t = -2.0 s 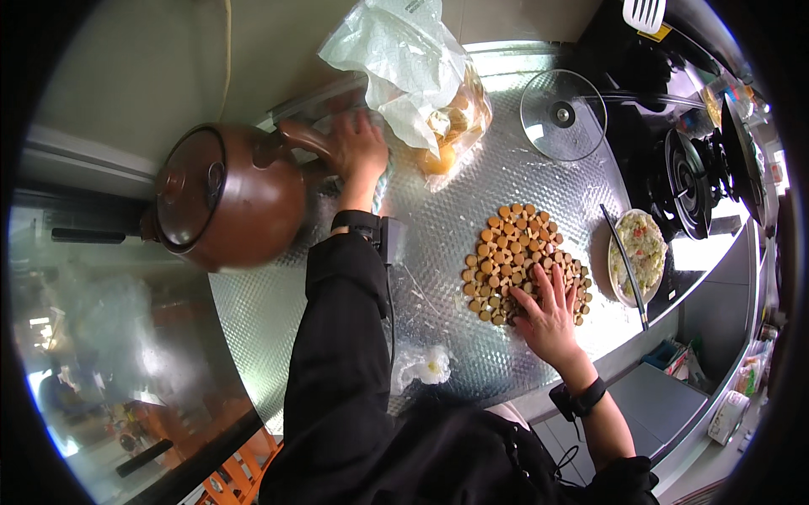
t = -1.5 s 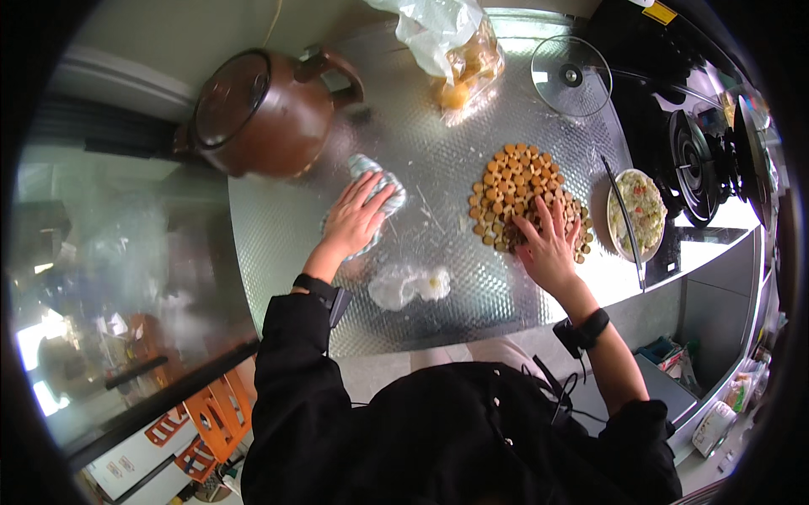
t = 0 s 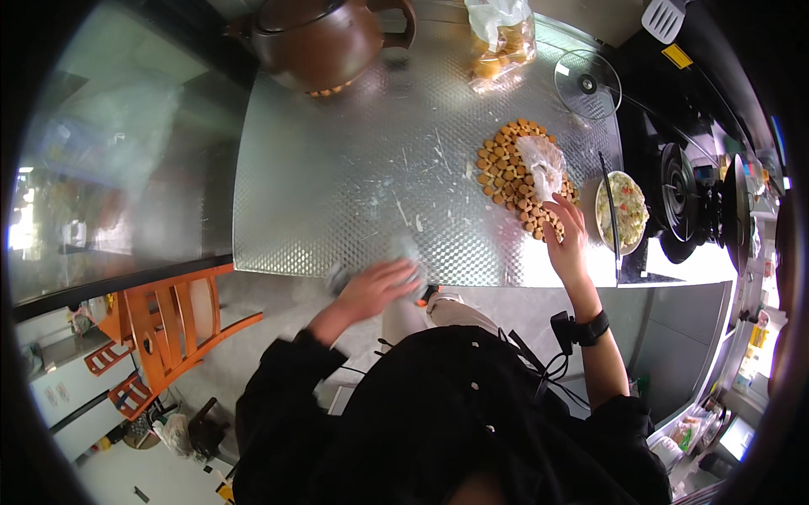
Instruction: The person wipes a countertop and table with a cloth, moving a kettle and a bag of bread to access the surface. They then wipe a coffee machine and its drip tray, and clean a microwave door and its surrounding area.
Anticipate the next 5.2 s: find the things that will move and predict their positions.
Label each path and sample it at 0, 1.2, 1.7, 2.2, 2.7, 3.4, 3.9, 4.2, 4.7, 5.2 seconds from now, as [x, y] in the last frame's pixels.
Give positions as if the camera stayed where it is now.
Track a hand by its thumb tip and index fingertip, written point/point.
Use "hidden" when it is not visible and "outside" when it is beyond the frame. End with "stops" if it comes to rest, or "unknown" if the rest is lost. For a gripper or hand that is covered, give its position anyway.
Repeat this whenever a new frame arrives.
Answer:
striped blue-grey cleaning cloth: [386, 271] [382, 90] [283, 352] [338, 141] [399, 89] [273, 341] [254, 274] [245, 244] [312, 150] [311, 49]
brown ceramic kettle: [319, 38] [319, 38] [319, 38] [321, 33] [321, 36] [319, 39] [361, 71] [402, 118] [461, 187] [476, 217]
round wooden-disc trivet: [327, 88] [327, 88] [327, 88] hidden hidden hidden hidden [332, 119] [367, 137] [367, 137]
left hand: [389, 288]/[411, 281] [437, 89]/[446, 74] [282, 344]/[288, 337] [338, 154]/[339, 135] [458, 87]/[463, 81] [249, 337]/[258, 326] [227, 276]/[236, 259] [221, 237]/[233, 220] [316, 166]/[315, 139] [318, 57]/[313, 40]
right hand: [546, 223]/[548, 205] [547, 232]/[544, 217] [460, 129]/[459, 96] [390, 11]/outside [390, 18]/[406, 21] [377, 53]/[388, 60] [411, 125]/[422, 119] [466, 193]/[472, 180] [509, 278]/[535, 254] [518, 311]/[536, 282]

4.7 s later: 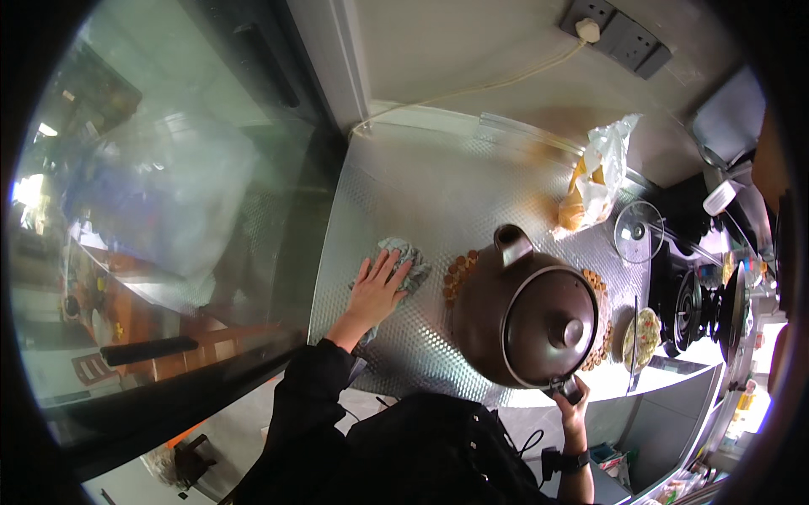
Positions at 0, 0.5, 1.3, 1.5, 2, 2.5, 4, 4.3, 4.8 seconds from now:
striped blue-grey cleaning cloth: [397, 269] [400, 147] [414, 180] [401, 244] [415, 228] [427, 201] [502, 200] [519, 195] [424, 179]
brown ceramic kettle: [525, 321] [529, 343] [531, 333] [527, 331] [527, 325] [527, 328] [517, 337] stops
left hand: [399, 286]/[403, 260] [406, 158]/[403, 136] [419, 200]/[416, 177] [406, 267]/[409, 248] [417, 255]/[417, 229] [426, 227]/[425, 201] [516, 213]/[524, 191] [536, 193]/[543, 173] [428, 163]/[429, 145]
right hand: [553, 399]/[572, 379] [555, 423]/[569, 399] [557, 418]/[573, 394] [555, 412]/[573, 388] [553, 411]/[572, 385] [556, 411]/[575, 383] [549, 412]/[555, 392] [551, 414]/[555, 399] [551, 411]/[561, 391]

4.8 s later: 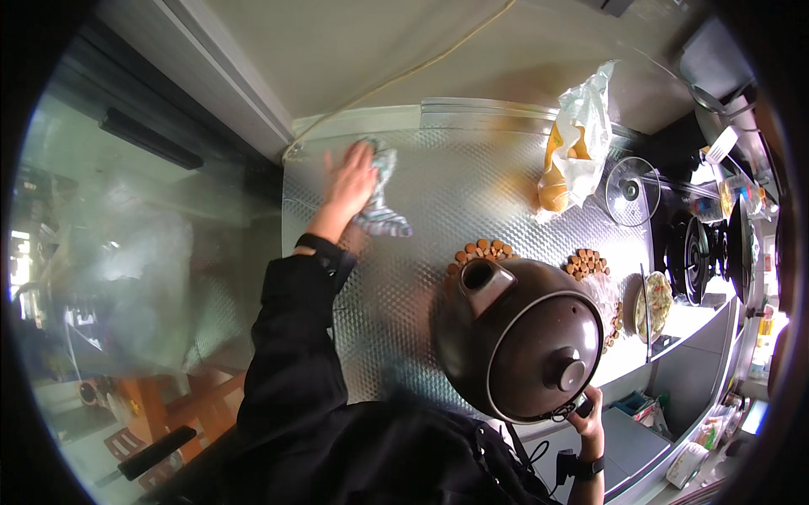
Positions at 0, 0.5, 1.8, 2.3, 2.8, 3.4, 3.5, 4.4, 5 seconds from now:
striped blue-grey cleaning cloth: [377, 189] [355, 190] [346, 292] [344, 319] [344, 319] [333, 264] [336, 263] [336, 268] [395, 280]
brown ceramic kettle: [518, 340] [517, 328] [505, 289] [465, 211] [440, 169] [441, 163] [440, 161] [437, 160] [434, 182]
left hand: [376, 170]/[372, 149] [341, 153]/[340, 139] [368, 301]/[385, 286] [364, 326]/[375, 309] [363, 322]/[374, 306] [325, 234]/[318, 214] [338, 239]/[330, 217] [339, 244]/[332, 221] [411, 272]/[411, 250]
right hand: [567, 413]/[574, 388] [581, 399]/[584, 378] [577, 351]/[594, 321] [552, 262]/[558, 247] [529, 194]/[533, 182] [531, 180]/[548, 158] [531, 178]/[544, 162] [525, 167]/[561, 141] [545, 244]/[566, 212]

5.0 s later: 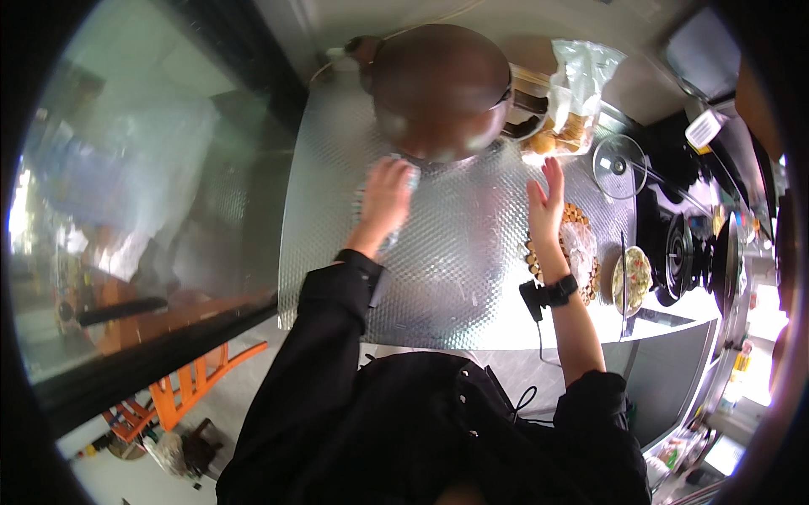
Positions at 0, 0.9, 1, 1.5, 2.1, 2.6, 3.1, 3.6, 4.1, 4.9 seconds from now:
striped blue-grey cleaning cloth: [391, 196] [348, 246] [388, 241] [538, 387] [415, 287] [493, 327] stops
brown ceramic kettle: [440, 93] [440, 93] [440, 93] [440, 93] [440, 93] [440, 93] [440, 95] [436, 164] [416, 173] [420, 86]
left hand: [406, 192]/[411, 170] [354, 246]/[356, 230] [396, 251]/[403, 236] [540, 374]/[552, 370] [441, 291]/[443, 281] [400, 202]/[395, 183] [376, 64]/[367, 57] [344, 155]/[339, 134] [312, 176]/[307, 155] [336, 76]/[330, 75]
right hand: [531, 182]/[552, 158] [581, 284]/[577, 277] [587, 293]/[583, 287] [609, 363]/[607, 356] [586, 379]/[582, 374] [572, 222]/[580, 193] [521, 128]/[533, 110] [532, 213]/[542, 204] [519, 210]/[527, 203] [511, 126]/[516, 120]

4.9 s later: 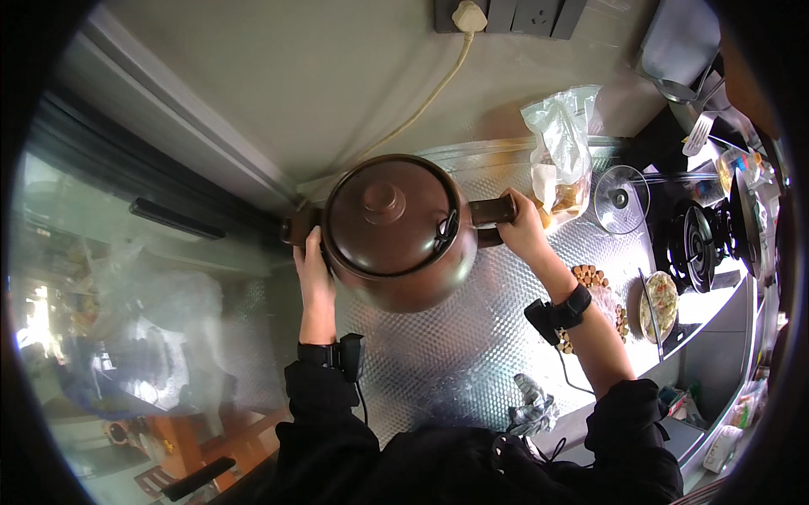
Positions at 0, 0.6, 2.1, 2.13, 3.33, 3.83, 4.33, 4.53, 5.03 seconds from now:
striped blue-grey cleaning cloth: [532, 408] [532, 408] [532, 408] [532, 408] [532, 408] [532, 408] [516, 408] [531, 322] [546, 185]
brown ceramic kettle: [398, 232] [419, 277] [410, 228] [409, 227] [409, 216] stops
plastic bag of bread rolls: [560, 155] [560, 155] [560, 155] [560, 155] [544, 148] [469, 252] [346, 358] [332, 348] [331, 337]
left hand: [313, 229]/[308, 220] [329, 275]/[323, 261] [323, 230]/[315, 220] [323, 230]/[315, 218] [557, 184]/[525, 162] [455, 306]/[443, 288] [349, 396]/[336, 381] [341, 387]/[328, 373] [335, 376]/[321, 365]
right hand: [503, 218]/[506, 209] [530, 255]/[529, 243] [507, 210]/[504, 196] [507, 209]/[502, 194] [614, 401]/[618, 388] [574, 422]/[579, 404] [525, 403]/[518, 393] [554, 328]/[552, 308] [547, 187]/[556, 171]

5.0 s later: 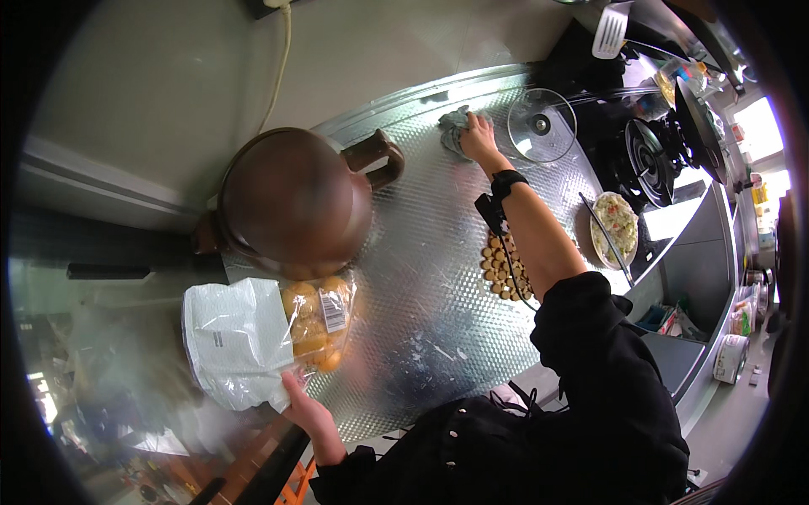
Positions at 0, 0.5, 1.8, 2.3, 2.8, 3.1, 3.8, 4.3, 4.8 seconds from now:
striped blue-grey cleaning cloth: [459, 130] [427, 186] [468, 116] [467, 120] [413, 295] [442, 377] [457, 221] [444, 220] [419, 359]
plastic bag of bread rolls: [267, 338] [268, 336] [269, 342] [273, 338] [256, 340] [255, 300] [411, 111] [432, 156] hidden
left hand: [282, 375]/[270, 368] [283, 374]/[268, 366] [284, 378]/[276, 371] [279, 376]/[276, 368] [275, 377]/[268, 366] [276, 363]/[265, 345] [445, 137]/[406, 123] [363, 339]/[347, 315] [364, 447]/[364, 440]
right hand: [459, 132]/[467, 113] [425, 213]/[423, 181] [475, 111]/[485, 98] [470, 117]/[477, 101] [407, 297]/[391, 270] [449, 379]/[419, 378] [469, 204]/[463, 183] [437, 208]/[435, 182] [416, 370]/[394, 361]

